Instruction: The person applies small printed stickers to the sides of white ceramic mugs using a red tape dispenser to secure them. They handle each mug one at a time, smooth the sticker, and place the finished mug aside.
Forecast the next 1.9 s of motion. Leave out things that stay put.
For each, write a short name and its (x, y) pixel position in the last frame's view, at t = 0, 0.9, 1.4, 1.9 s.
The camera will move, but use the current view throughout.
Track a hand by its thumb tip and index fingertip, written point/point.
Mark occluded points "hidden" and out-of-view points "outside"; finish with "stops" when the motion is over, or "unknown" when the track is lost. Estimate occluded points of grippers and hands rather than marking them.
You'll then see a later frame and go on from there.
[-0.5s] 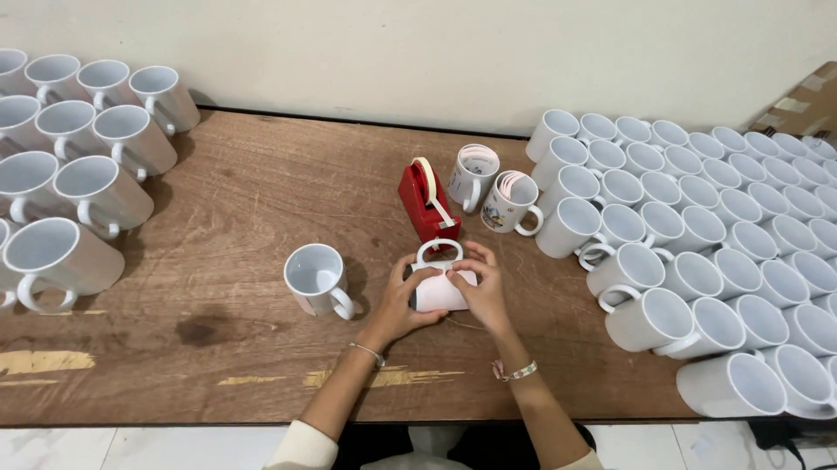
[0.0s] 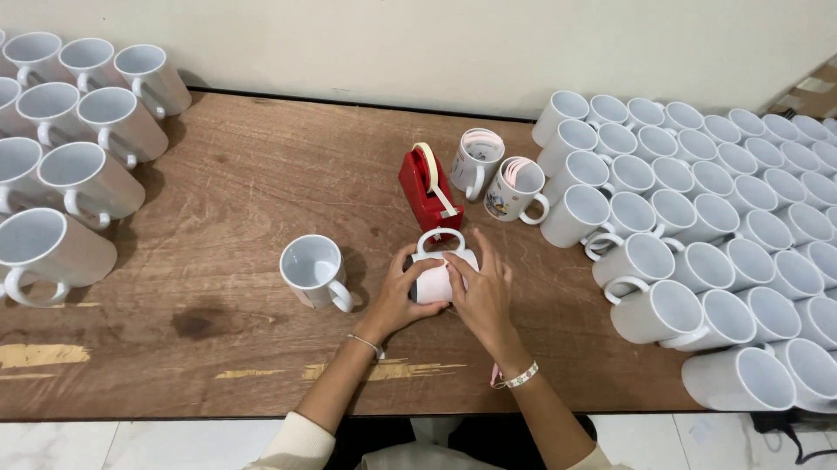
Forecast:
left hand: (447, 307)/(441, 262) (447, 307)/(441, 259) (447, 300)/(436, 246) (449, 295)/(434, 294)
right hand: (449, 267)/(444, 256) (445, 285)/(451, 264) (459, 287)/(471, 248) (458, 288)/(470, 246)

